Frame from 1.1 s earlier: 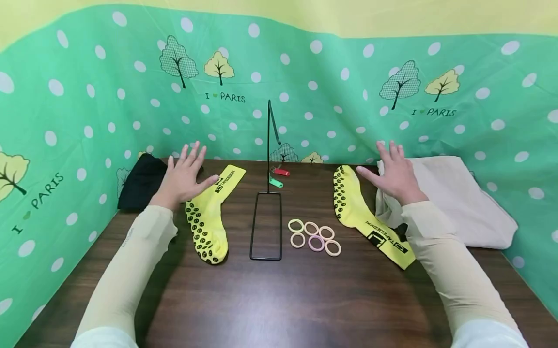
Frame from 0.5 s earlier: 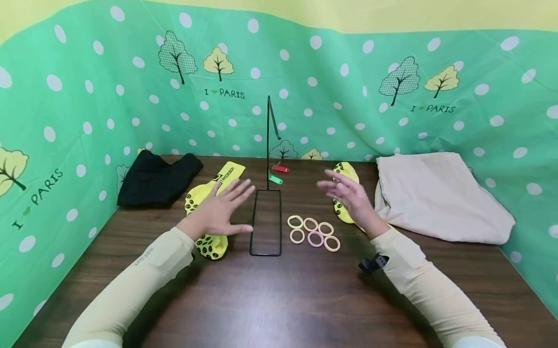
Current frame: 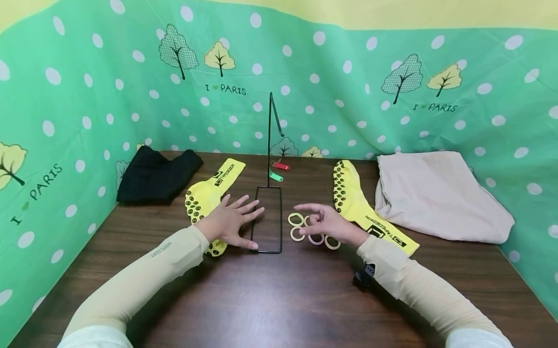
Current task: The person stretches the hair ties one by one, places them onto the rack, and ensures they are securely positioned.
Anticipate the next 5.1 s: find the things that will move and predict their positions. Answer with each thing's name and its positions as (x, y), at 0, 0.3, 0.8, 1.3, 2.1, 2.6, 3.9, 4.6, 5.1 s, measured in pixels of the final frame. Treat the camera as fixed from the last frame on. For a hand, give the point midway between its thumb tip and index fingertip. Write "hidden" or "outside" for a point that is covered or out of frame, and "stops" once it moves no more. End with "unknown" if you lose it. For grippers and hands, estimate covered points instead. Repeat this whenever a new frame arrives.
cream hair tie: (297, 234) (297, 234) (297, 233) (297, 234) (299, 197) (280, 145) (272, 111) stops
right hand: (306, 221) (305, 235) (308, 236) (307, 237) (306, 199) (290, 144) (299, 173) (306, 218) (306, 220)

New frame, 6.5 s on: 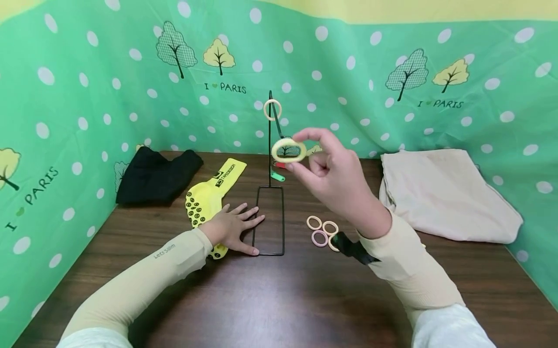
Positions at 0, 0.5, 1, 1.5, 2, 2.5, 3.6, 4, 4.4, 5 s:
yellow hair tie: (289, 151) (275, 113) stops
pale peach hair tie: (314, 222) (314, 222) (314, 222) (314, 222) (314, 222) (314, 222) (301, 212) (290, 197) (287, 165) (277, 118)
right hand: (298, 155) (288, 116) (304, 141) (313, 175) (321, 207) (325, 222) (312, 215) (300, 200) (299, 169) (289, 119)

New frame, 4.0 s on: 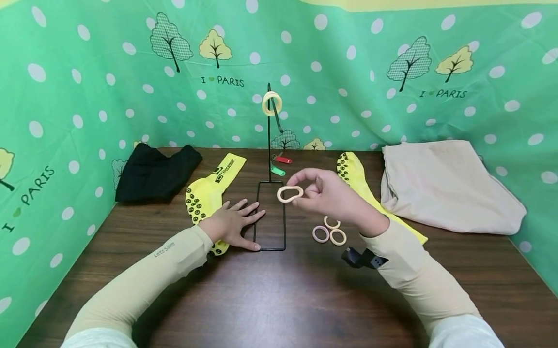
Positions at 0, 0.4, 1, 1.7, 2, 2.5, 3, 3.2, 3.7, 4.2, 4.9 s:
pale peach hair tie: (290, 193) (287, 161) (276, 112) (272, 105) stops
peach hair tie: (332, 222) (332, 222) (332, 222) (332, 222) (332, 222) (332, 222) (332, 222) (332, 222) (322, 219) (307, 211) (288, 189)
right hand: (300, 197) (299, 166) (288, 113) (296, 158) (308, 181) (329, 204) (343, 218) (343, 221) (334, 220) (319, 214) (301, 193)

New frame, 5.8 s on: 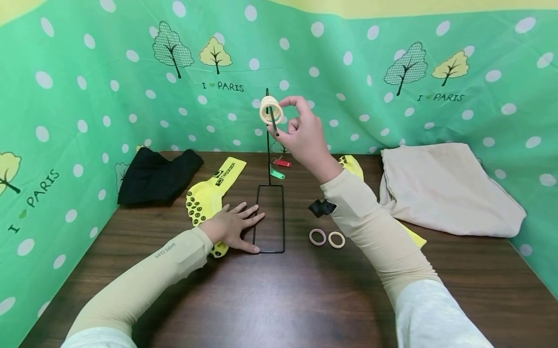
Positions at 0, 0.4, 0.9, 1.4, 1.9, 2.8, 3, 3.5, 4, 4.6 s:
pink hair tie: (317, 237) (317, 237) (317, 237) (317, 237) (317, 237) (311, 232) (305, 227) (290, 228) (278, 185) (275, 131)
right hand: (282, 118) (289, 129) (299, 168) (310, 205) (320, 232) (321, 235) (315, 232) (299, 231) (285, 188) (284, 130)

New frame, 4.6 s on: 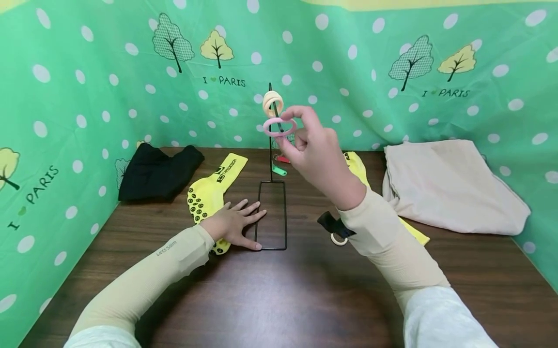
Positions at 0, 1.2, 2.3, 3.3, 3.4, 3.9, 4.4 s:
pink hair tie: (279, 128) (274, 112) stops
light apricot hair tie: (339, 237) (339, 237) (339, 237) (333, 233) (329, 232) (312, 228) (292, 205)
right hand: (289, 126) (312, 164) (344, 233) (344, 236) (340, 236) (323, 232) (301, 208)

